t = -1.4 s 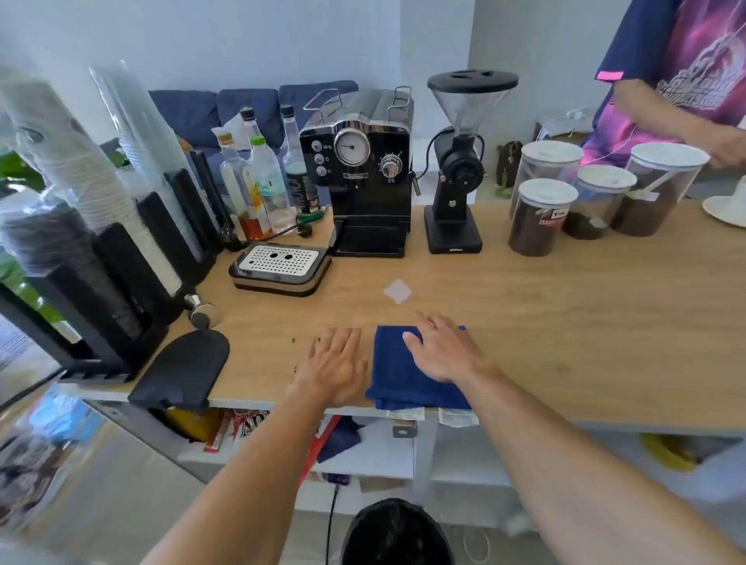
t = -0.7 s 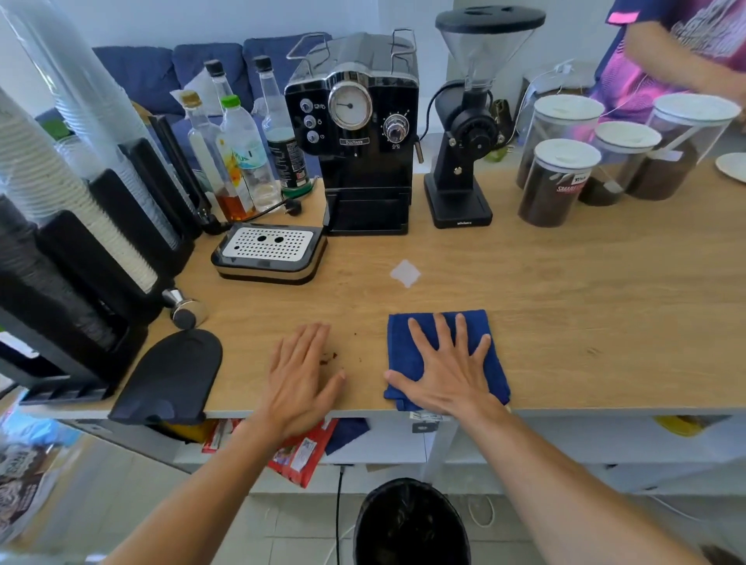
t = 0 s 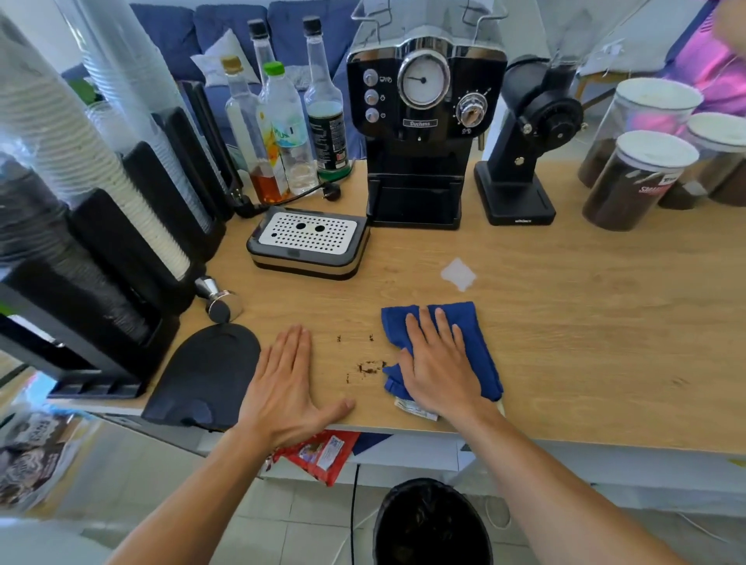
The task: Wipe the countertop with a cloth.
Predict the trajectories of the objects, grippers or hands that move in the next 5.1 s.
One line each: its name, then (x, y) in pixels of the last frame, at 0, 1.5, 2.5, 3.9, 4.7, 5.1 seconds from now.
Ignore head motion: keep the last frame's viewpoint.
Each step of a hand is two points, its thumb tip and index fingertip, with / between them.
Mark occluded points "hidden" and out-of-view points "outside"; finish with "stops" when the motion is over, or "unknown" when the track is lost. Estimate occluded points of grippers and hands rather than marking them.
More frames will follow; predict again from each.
blue cleaning cloth: (441, 350) (394, 353) (418, 343) (372, 356) (410, 365) (427, 360)
left hand: (353, 398)/(301, 322) (350, 411)/(302, 323) (341, 412)/(291, 322) (325, 424)/(281, 325) (361, 424)/(320, 327) (374, 422)/(329, 326)
right hand: (402, 344)/(411, 310) (383, 349)/(364, 328) (424, 333)/(416, 351) (373, 356)/(345, 352) (408, 374)/(375, 380) (430, 356)/(403, 332)

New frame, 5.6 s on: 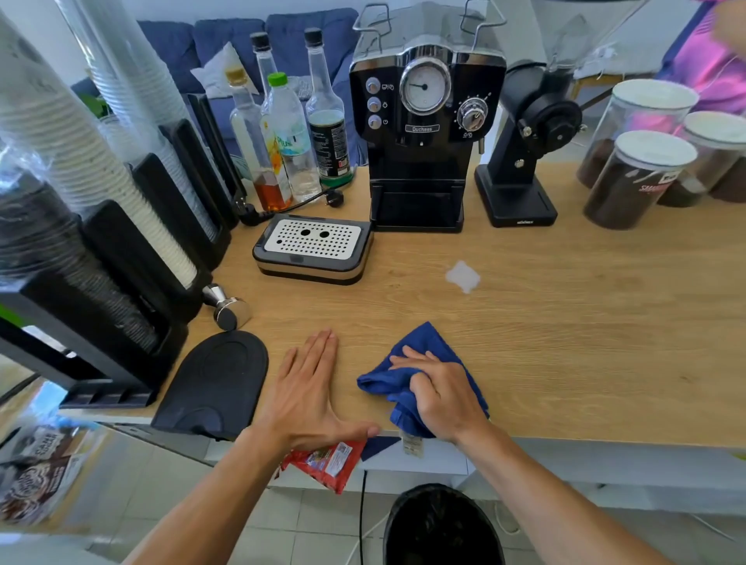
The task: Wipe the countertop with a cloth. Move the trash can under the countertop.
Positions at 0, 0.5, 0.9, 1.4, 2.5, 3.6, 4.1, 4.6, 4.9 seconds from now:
blue cleaning cloth: (420, 376) (379, 339) (380, 352) (418, 384) (420, 390) stops
round trash can with black liner: (442, 535) (442, 535) (442, 535) (442, 535) (442, 535) (442, 535) (448, 545) (436, 546) (422, 561)
left hand: (380, 428)/(333, 327) (364, 436)/(312, 333) (361, 433)/(303, 334) (387, 442)/(337, 338) (357, 454)/(326, 406) (401, 532)/(387, 526) (392, 562)/(381, 546) outside/(369, 563) outside
right hand: (416, 375)/(388, 366) (368, 329)/(338, 338) (371, 351)/(341, 356) (390, 398)/(369, 363) (453, 406)/(429, 395) outside/(492, 544) outside/(504, 556) outside/(500, 553) outside/(492, 556)

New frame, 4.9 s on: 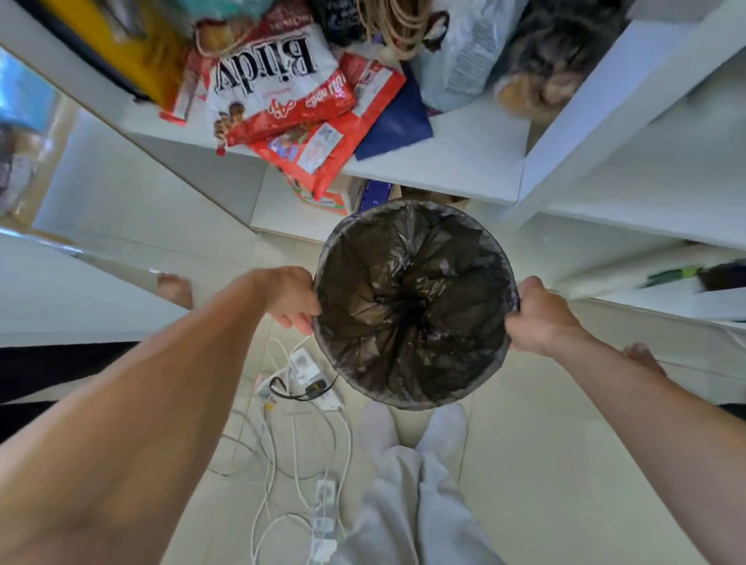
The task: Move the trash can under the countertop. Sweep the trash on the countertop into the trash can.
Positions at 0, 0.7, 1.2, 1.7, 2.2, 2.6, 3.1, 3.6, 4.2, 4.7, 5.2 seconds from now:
round trash can with black liner: (415, 304) (367, 255) (358, 136) (361, 94) (372, 118) (403, 85) (391, 94) (371, 110) (374, 134) (393, 117) (383, 104)
left hand: (315, 310)/(316, 310) (135, 239)/(163, 247) (86, 1)/(81, 8) outside outside outside outside outside outside outside outside
right hand: (512, 317)/(517, 301) (608, 200)/(610, 197) (698, 49)/(692, 35) outside unknown

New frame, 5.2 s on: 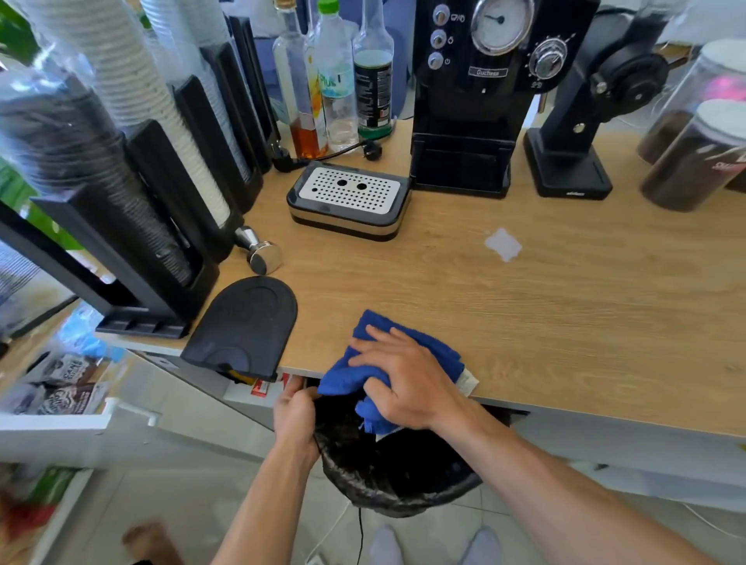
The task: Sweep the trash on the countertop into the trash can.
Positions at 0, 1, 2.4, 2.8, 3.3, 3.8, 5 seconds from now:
blue cleaning cloth: (388, 367) (431, 357) (474, 446) (425, 436) (408, 430) (372, 450) (361, 449)
round trash can with black liner: (402, 448) (402, 446) (382, 449) (381, 446) (390, 447) (398, 451) (399, 448)
left hand: (322, 400)/(324, 372) (327, 398)/(325, 363) (317, 441)/(312, 379) (315, 435)/(306, 377) (317, 432)/(308, 373) (318, 427)/(305, 371) (313, 427)/(300, 372)
right hand: (367, 377)/(346, 359) (413, 360)/(401, 329) (490, 440)/(480, 442) (440, 436)/(461, 391) (425, 431)/(461, 388) (392, 436)/(393, 390) (374, 439)/(390, 388)

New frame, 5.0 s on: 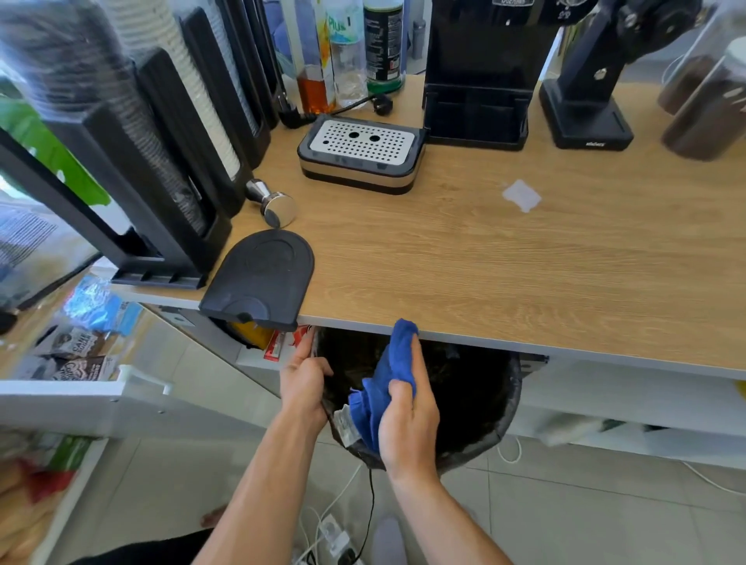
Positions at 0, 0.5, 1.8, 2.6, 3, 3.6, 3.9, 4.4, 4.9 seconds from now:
blue cleaning cloth: (382, 394) (361, 398) (323, 381) (423, 381) (450, 360) (459, 267) (454, 280) (448, 291) (465, 289)
round trash can with black liner: (417, 396) (409, 397) (400, 392) (406, 400) (396, 399) (412, 398) stops
left hand: (332, 377)/(315, 326) (320, 379)/(308, 327) (311, 370)/(312, 324) (329, 374)/(311, 326) (330, 370)/(313, 325) (332, 369)/(317, 323) (328, 368)/(316, 322) (331, 370)/(316, 325) (329, 374)/(314, 324)
right hand: (398, 380)/(412, 332) (378, 376)/(375, 340) (339, 360)/(332, 329) (442, 367)/(419, 331) (476, 345)/(494, 363) (491, 255)/(501, 266) (485, 257)/(488, 267) (492, 262)/(484, 254) (527, 263)/(530, 244)

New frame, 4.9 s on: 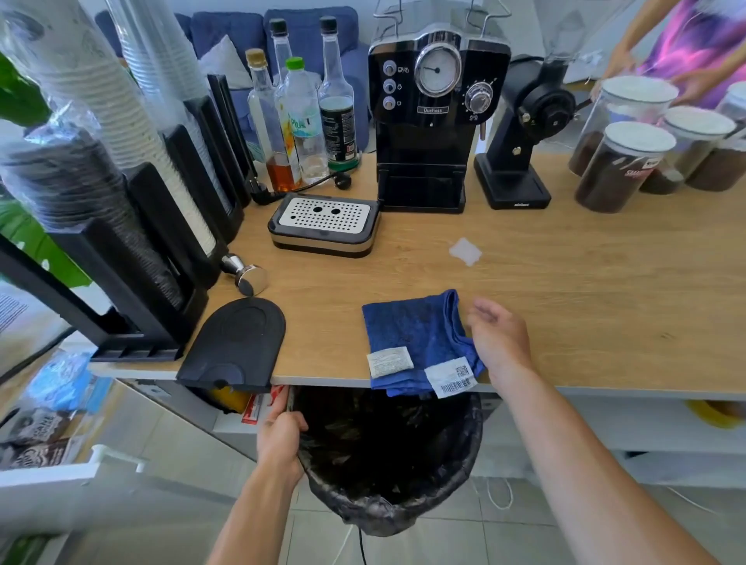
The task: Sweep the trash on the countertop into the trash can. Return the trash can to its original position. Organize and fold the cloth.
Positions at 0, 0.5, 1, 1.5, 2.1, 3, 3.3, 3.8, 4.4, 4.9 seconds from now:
round trash can with black liner: (386, 452) (392, 475) (427, 518) (426, 544) (416, 531) (410, 514) (411, 521) stops
left hand: (304, 433)/(289, 385) (303, 485)/(289, 417) (327, 547)/(316, 478) (341, 551)/(341, 511) (355, 540)/(364, 507) (395, 554)/(356, 495) (387, 539)/(347, 497) (377, 519)/(380, 529) (376, 452)/(383, 479) (368, 368)/(364, 377)
right hand: (471, 314)/(473, 297) (511, 391)/(509, 380) (489, 456)/(502, 477) (491, 508)/(508, 530) (477, 519)/(475, 526) (440, 531)/(453, 501) (440, 525)/(451, 496) (426, 498)/(434, 513) (434, 467)/(436, 482) (471, 342)/(470, 352)

